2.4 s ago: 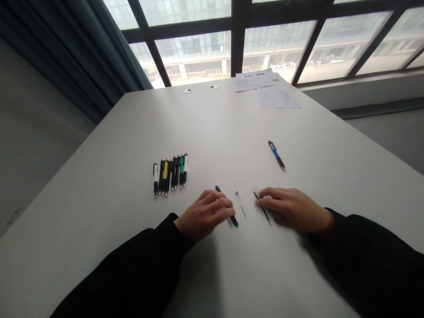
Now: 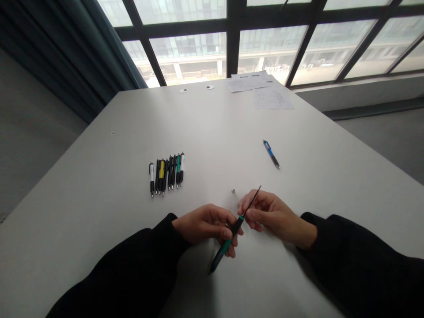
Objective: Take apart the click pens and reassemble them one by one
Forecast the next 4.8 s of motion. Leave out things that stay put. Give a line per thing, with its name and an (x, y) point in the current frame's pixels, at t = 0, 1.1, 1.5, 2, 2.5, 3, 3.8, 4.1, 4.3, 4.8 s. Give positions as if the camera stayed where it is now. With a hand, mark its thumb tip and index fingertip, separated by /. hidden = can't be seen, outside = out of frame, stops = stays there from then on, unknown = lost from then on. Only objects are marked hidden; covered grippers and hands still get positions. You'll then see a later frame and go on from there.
green click pen with black grip: (227, 245) (225, 235) (222, 228) (221, 233) (221, 245) (222, 245) (223, 244) (225, 238) (226, 228) (218, 235)
thin ink refill: (252, 201) (238, 203) (227, 204) (231, 204) (243, 216) (244, 216) hidden hidden hidden hidden
small pen spring: (240, 209) (240, 209) (241, 209) (244, 210) (247, 211) (246, 214) (244, 215) (239, 209) (229, 208) (229, 205)
silver pen tip cone: (233, 191) (233, 191) (233, 191) (233, 191) (233, 191) (233, 191) (233, 191) (233, 191) (232, 192) (229, 198)
left hand: (234, 240)/(241, 237) (230, 230)/(236, 224) (221, 223)/(234, 223) (221, 227)/(233, 223) (229, 239)/(240, 236) (229, 239)/(240, 235) (230, 239)/(240, 234) (228, 234)/(239, 230) (226, 228)/(234, 227) (218, 233)/(231, 226)
right hand: (248, 214)/(244, 211) (245, 215)/(242, 207) (243, 214)/(238, 210) (244, 219)/(246, 215) (252, 208)/(253, 202) (251, 214)/(249, 207) (248, 218)/(244, 212) (242, 198)/(234, 186) (239, 199)/(229, 200) (236, 203)/(228, 192)

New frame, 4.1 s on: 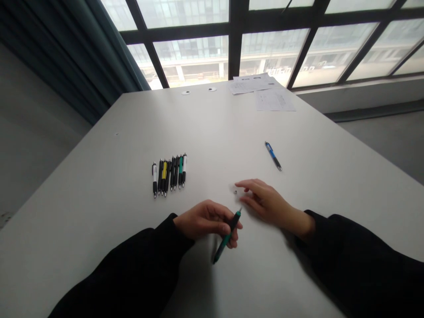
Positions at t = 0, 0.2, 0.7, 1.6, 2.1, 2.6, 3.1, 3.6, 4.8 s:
green click pen with black grip: (227, 237) (228, 228) (220, 234) (218, 236) (215, 241) (217, 240) (216, 241) (212, 240) (209, 219)
small pen spring: (241, 208) (231, 207) (231, 205) hidden hidden hidden hidden hidden hidden
silver pen tip cone: (235, 192) (235, 193) (232, 198) (232, 201) (232, 206) (239, 213) (239, 215) (237, 218) hidden
left hand: (230, 233)/(241, 229) (228, 228)/(236, 226) (221, 232)/(233, 225) (218, 230)/(229, 227) (219, 233)/(230, 229) (225, 236)/(233, 231) (223, 236)/(232, 231) (223, 237)/(228, 228) (212, 242)/(196, 181)
right hand: (243, 199)/(236, 186) (240, 199)/(231, 200) (238, 202)/(230, 191) (236, 206)/(228, 197) (234, 214)/(233, 207) (235, 215)/(230, 209) (236, 213)/(251, 218) (233, 225)/(247, 220) (213, 265)/(217, 268)

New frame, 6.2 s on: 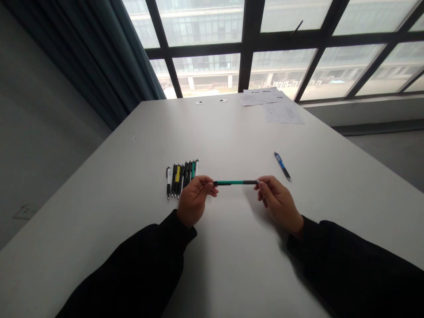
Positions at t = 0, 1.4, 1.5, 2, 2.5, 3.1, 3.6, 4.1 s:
green click pen with black grip: (236, 183) (296, 156) (296, 157) (297, 158) (301, 158) (303, 159) (300, 156) (290, 174)
left hand: (214, 182)/(211, 182) (232, 199)/(231, 198) (232, 199)/(230, 199) (232, 200)/(231, 200) (234, 199)/(232, 200) (233, 199)/(231, 200) (202, 183)/(194, 182) (201, 185)/(201, 186)
right hand: (261, 184)/(257, 185) (299, 175)/(304, 181) (298, 175)/(303, 182) (285, 171)/(296, 168) (284, 164)/(293, 165) (285, 163)/(293, 166) (287, 159)/(298, 161) (291, 166)/(295, 166)

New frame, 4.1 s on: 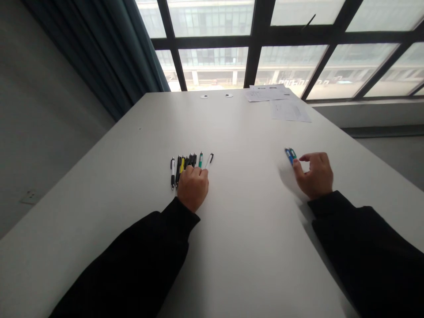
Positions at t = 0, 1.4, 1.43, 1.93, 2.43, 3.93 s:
white click pen with black grip: (207, 165) (269, 135) (269, 136) (274, 148) (274, 148) (245, 140)
silver pen tip cone: hidden (227, 137) (225, 138) (225, 142) (224, 146) (205, 130)
left hand: (206, 175)/(205, 176) (229, 141)/(228, 133) (228, 140)/(228, 134) (224, 144)/(226, 156) (222, 135)/(222, 163) (222, 128)/(222, 120)
right hand: (296, 161)/(300, 161) (324, 136)/(324, 131) (325, 136)/(324, 134) (347, 132)/(327, 164) unknown

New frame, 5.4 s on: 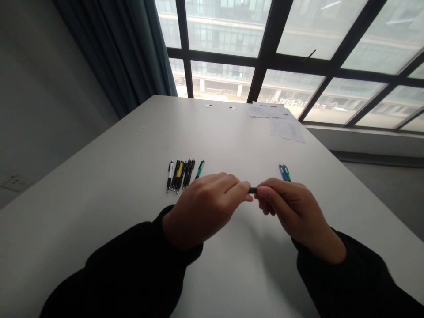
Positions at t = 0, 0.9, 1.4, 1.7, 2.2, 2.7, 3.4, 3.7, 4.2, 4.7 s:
white click pen with black grip: (250, 190) (249, 192) (249, 192) (250, 194) (255, 193) (259, 195) (257, 195) (255, 201) (252, 197) (253, 197)
silver pen tip cone: hidden hidden hidden hidden hidden (273, 194) (269, 195) (271, 202) (272, 197) (267, 198)
left hand: (251, 197)/(247, 193) (250, 202)/(244, 197) (251, 201)/(242, 199) (253, 203)/(242, 201) (257, 203)/(253, 192) (261, 205)/(258, 195) (258, 206)/(255, 197) (257, 210)/(256, 208) (254, 207)/(254, 201) (253, 206)/(256, 194)
right hand: (260, 189)/(260, 207) (258, 192)/(257, 207) (258, 192)/(254, 203) (262, 197)/(256, 202) (268, 196)/(265, 205) (273, 199)/(268, 204) (272, 201)/(265, 204) (274, 208)/(264, 202) (267, 207)/(264, 191) (269, 203)/(268, 203)

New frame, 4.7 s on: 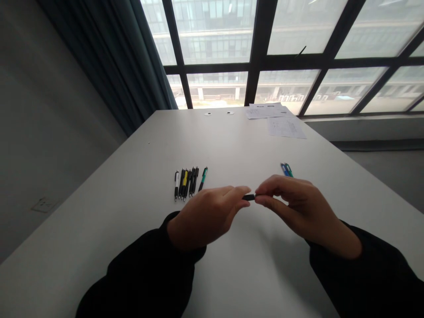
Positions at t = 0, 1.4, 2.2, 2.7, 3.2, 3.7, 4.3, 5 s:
white click pen with black grip: (246, 197) (246, 199) (238, 218) (211, 216) (207, 212) stops
silver pen tip cone: (257, 196) (260, 195) (265, 201) (261, 198) stops
small pen spring: hidden (253, 196) (255, 213) (256, 217) (249, 218) (250, 220) (268, 201) (267, 200)
left hand: (247, 205)/(251, 194) (252, 207)/(251, 195) (253, 214)/(254, 225) (250, 219)/(242, 221) (249, 218)/(238, 219) (249, 220)/(238, 219) stops
right hand: (260, 201)/(260, 200) (263, 202)/(257, 197) (268, 201)/(265, 201) (262, 201)/(258, 194) (256, 220)/(253, 220) (254, 227)/(247, 220) (272, 208)/(269, 200) (273, 207)/(270, 200)

